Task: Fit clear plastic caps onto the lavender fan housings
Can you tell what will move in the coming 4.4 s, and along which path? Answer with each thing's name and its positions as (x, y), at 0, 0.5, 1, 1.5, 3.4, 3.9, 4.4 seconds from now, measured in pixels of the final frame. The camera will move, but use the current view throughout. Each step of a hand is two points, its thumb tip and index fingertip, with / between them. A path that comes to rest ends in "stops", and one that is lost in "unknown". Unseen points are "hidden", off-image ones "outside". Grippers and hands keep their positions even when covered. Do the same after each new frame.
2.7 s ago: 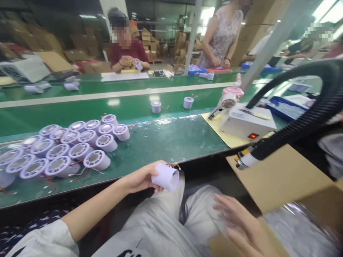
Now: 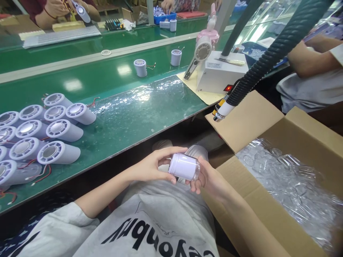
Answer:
lavender fan housing: (183, 166) (204, 133) (191, 155) (191, 168) (135, 72) stops
clear plastic cap: (192, 168) (214, 136) (204, 158) (203, 169) hidden hidden hidden
lavender fan housing: hidden hidden hidden hidden (81, 116) (166, 168) (177, 162)
left hand: (176, 186)/(187, 150) (212, 135)/(218, 119) (195, 167)/(203, 143) (189, 184)/(198, 152) (94, 117)/(77, 113) (173, 154)/(174, 162) (186, 169)/(184, 156)
right hand: (196, 155)/(184, 169) (216, 131)/(205, 132) (206, 146)/(195, 161) (202, 179)/(201, 156) unknown

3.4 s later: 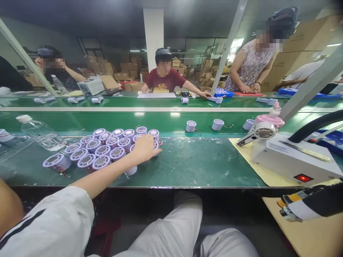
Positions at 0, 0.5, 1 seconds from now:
lavender fan housing: (153, 145) (207, 239) (221, 239)
left hand: (160, 149)/(151, 142) (221, 227)/(218, 238) outside/(232, 239)

